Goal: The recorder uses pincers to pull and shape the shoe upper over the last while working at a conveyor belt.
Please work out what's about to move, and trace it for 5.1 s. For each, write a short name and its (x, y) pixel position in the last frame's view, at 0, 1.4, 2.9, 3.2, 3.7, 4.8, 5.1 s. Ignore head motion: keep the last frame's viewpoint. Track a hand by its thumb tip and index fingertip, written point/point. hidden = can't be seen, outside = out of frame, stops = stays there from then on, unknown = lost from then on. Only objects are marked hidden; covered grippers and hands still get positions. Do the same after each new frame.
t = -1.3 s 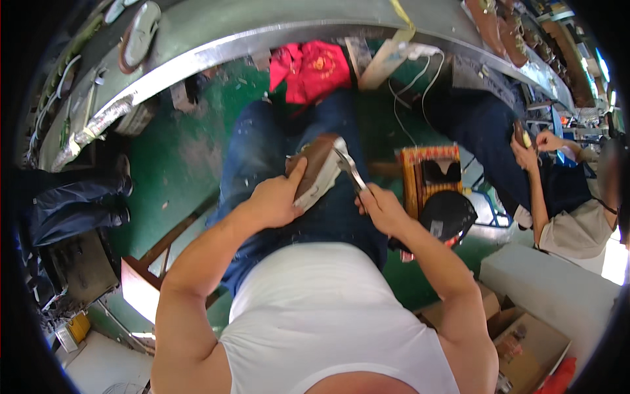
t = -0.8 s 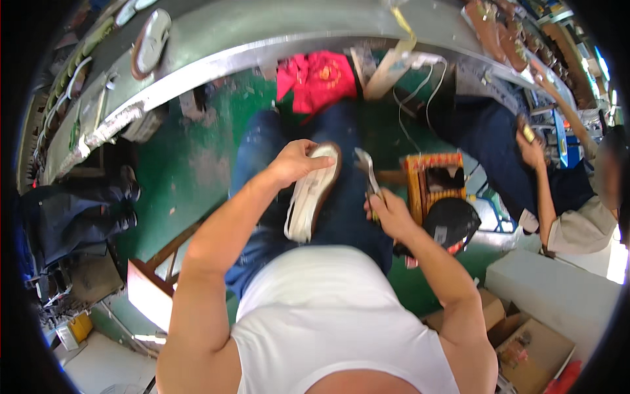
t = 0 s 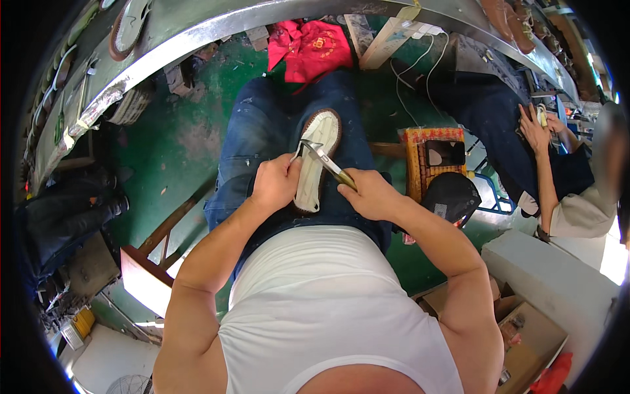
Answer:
brown shoe on last with white insole: (317, 161) (319, 163) (318, 160) (307, 160) outside hidden hidden
metal lasting pincers: (331, 165) (345, 173) (341, 155) (362, 169) (355, 162) (355, 165) (365, 150)
brown shoe on last with white insole: (129, 26) (129, 26) (129, 26) (129, 26) (129, 26) (214, 106) (317, 153)
left hand: (299, 161)/(299, 161) (313, 143)/(316, 133) (315, 179)/(297, 143) (304, 177)/(301, 146) outside (202, 104)/(206, 91) (320, 143)/(308, 117)
right hand: (340, 191)/(345, 189) (355, 185)/(343, 191) (355, 183)/(358, 185) (367, 179)/(365, 190) (364, 167)/(355, 181) (363, 167)/(353, 182) (361, 168)/(358, 165)

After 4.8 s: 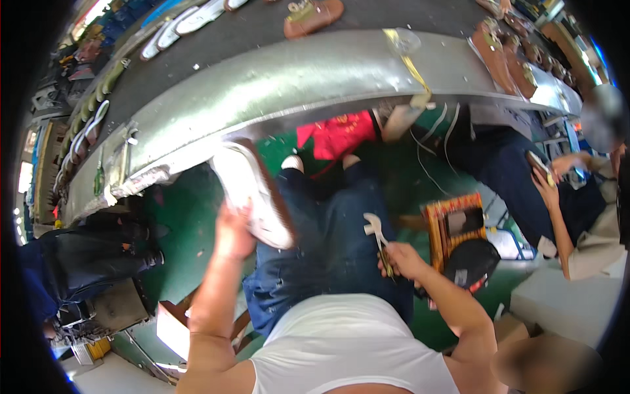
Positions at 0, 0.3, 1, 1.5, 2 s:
metal lasting pincers: (381, 243) (389, 231) (354, 245) (336, 223) (345, 229)
brown shoe on last with white insole: (252, 193) (347, 232) (328, 240) stops
left hand: (244, 198)/(246, 182) (349, 226)/(338, 203) (323, 223)/(320, 196) (309, 209)/(308, 194) (319, 212)/(317, 193)
right hand: (388, 245)/(380, 258) (386, 248)/(384, 244) (357, 268)/(351, 262) (343, 238)/(347, 234) (352, 246)/(361, 244)

